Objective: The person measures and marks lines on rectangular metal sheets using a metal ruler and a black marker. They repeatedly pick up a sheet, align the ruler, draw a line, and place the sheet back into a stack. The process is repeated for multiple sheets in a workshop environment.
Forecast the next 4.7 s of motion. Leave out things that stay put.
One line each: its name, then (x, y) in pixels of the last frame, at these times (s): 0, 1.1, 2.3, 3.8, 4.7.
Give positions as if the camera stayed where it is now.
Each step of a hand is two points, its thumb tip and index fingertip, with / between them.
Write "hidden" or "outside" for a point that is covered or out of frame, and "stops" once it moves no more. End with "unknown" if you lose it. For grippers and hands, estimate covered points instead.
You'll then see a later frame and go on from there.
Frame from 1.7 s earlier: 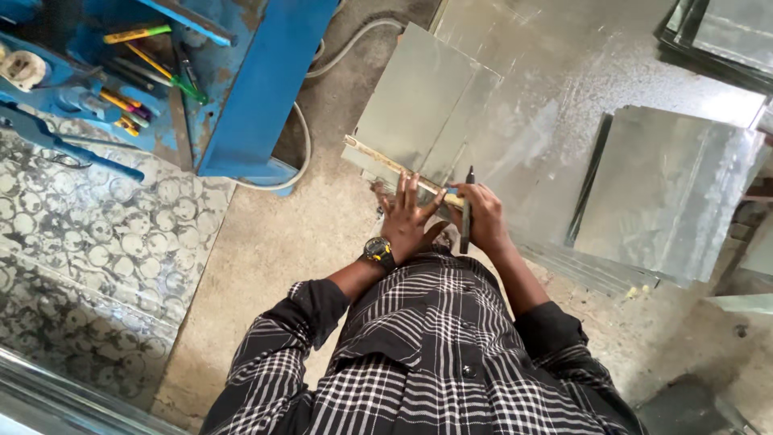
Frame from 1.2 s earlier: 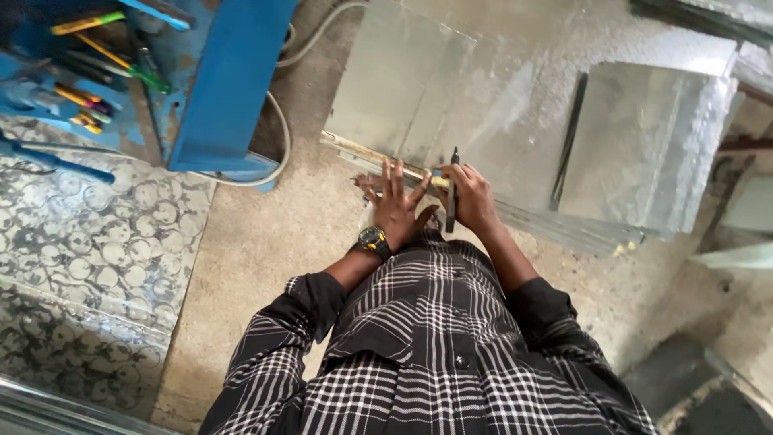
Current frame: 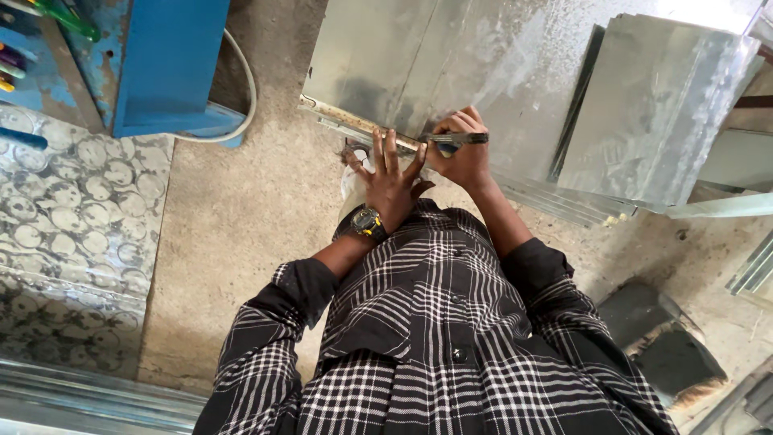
galvanized metal sheet: (377, 60) (377, 60) (377, 60) outside outside
tape measure: (382, 130) (378, 130) (382, 131) (536, 166) (577, 200)
black marker: (455, 138) (453, 145) (456, 145) (551, 185) (583, 226)
left hand: (432, 183)/(425, 143) (433, 184)/(426, 144) (436, 183)/(430, 144) outside outside
right hand: (433, 142)/(440, 134) (426, 148)/(437, 139) (432, 146)/(443, 138) (524, 166)/(551, 172) (563, 198)/(584, 216)

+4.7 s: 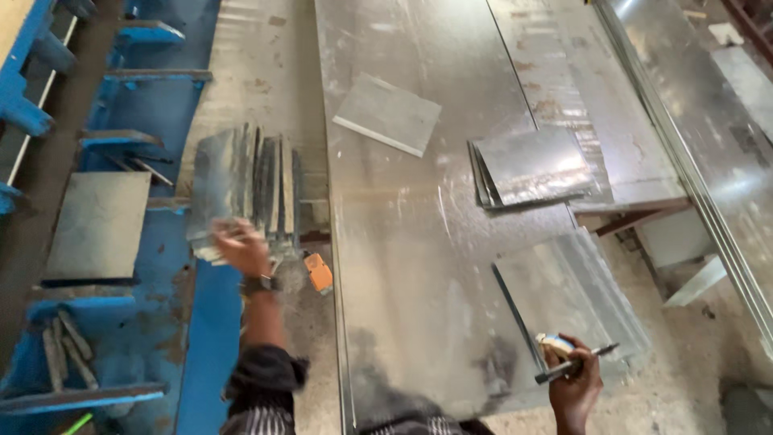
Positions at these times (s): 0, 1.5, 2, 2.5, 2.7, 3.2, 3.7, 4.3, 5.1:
galvanized metal sheet: (222, 187) (207, 206) (207, 206) (207, 206) (207, 206) (207, 206) (207, 206) (207, 206) hidden
galvanized metal sheet with pale stripe: (565, 302) (379, 336) (388, 352) (366, 352) stops
tape measure: (556, 346) (547, 360) (430, 339) (379, 321) (376, 305) (368, 293) (368, 294) (367, 301) (358, 300)
black marker: (576, 364) (569, 374) (446, 340) (407, 326) (425, 309) (418, 290) (419, 289) (415, 293) (409, 294)
left hand: (240, 219)/(220, 220) (333, 311)/(325, 308) (346, 328)/(339, 324) (342, 320)/(341, 321) (316, 304)/(309, 307) (317, 297)/(303, 303) (316, 302)/(303, 308) (404, 305)/(393, 292) (404, 311)/(388, 295)
right hand: (546, 349)/(570, 355) (537, 366)/(562, 365) (425, 349)/(437, 338) (409, 330)/(401, 329) (427, 312)/(413, 307) (424, 291)/(409, 287) (424, 293)/(409, 288) (423, 300)/(408, 292) (415, 304)/(401, 294)

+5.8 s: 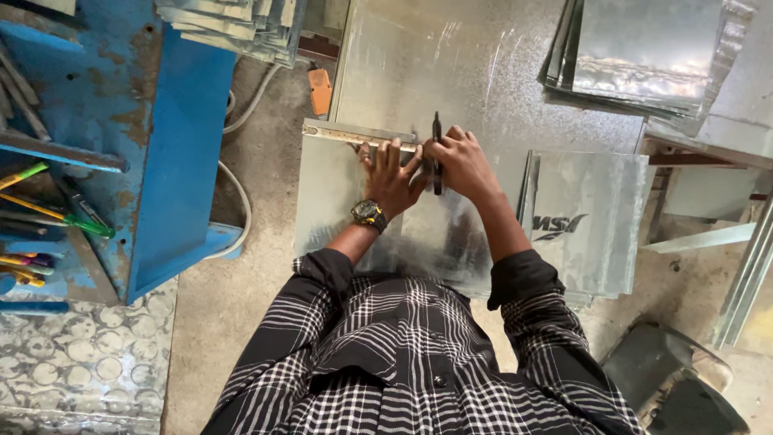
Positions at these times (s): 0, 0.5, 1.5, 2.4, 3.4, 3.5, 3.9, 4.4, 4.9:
black marker: (436, 153) (456, 124) (440, 152) (453, 148) (454, 126) stops
right hand: (440, 162)/(428, 149) (434, 122)/(433, 122) (442, 162)/(429, 145) (439, 153)/(437, 137) (430, 141)/(431, 133) stops

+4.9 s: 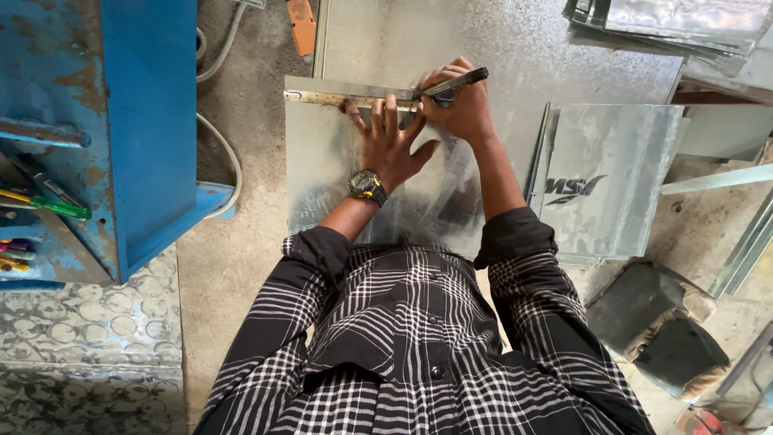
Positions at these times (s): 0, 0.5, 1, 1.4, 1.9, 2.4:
tape measure: (367, 103) (371, 105) (372, 109) (380, 116) (358, 181) (362, 183)
black marker: (453, 83) (461, 94) (443, 117) (450, 133) (422, 195) (423, 196)
left hand: (434, 143)/(421, 105) (434, 143)/(421, 103) (431, 144)/(422, 107) (431, 152)/(426, 117) (409, 212)/(401, 179) (411, 211)/(403, 181)
right hand: (426, 99)/(427, 90) (442, 82)/(439, 68) (438, 120)/(430, 100) (437, 134)/(437, 116) (407, 198)/(410, 186) (412, 199)/(410, 183)

